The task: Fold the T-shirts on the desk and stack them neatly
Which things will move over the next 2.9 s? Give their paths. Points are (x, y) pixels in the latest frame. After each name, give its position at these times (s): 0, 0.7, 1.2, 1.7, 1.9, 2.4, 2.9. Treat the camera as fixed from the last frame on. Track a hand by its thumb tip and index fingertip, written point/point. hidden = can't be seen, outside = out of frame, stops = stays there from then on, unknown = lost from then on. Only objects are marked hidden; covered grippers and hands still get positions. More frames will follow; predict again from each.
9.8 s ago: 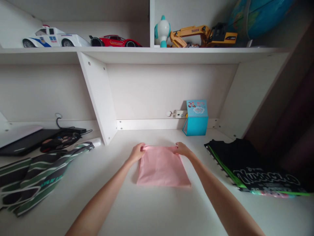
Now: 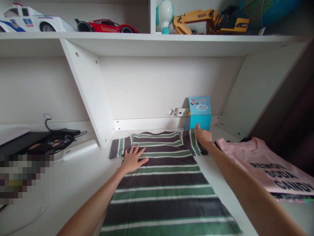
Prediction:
right hand: (196, 130)/(198, 128) (184, 146)/(189, 141) (175, 145)/(179, 139) (169, 165)/(169, 152) unknown

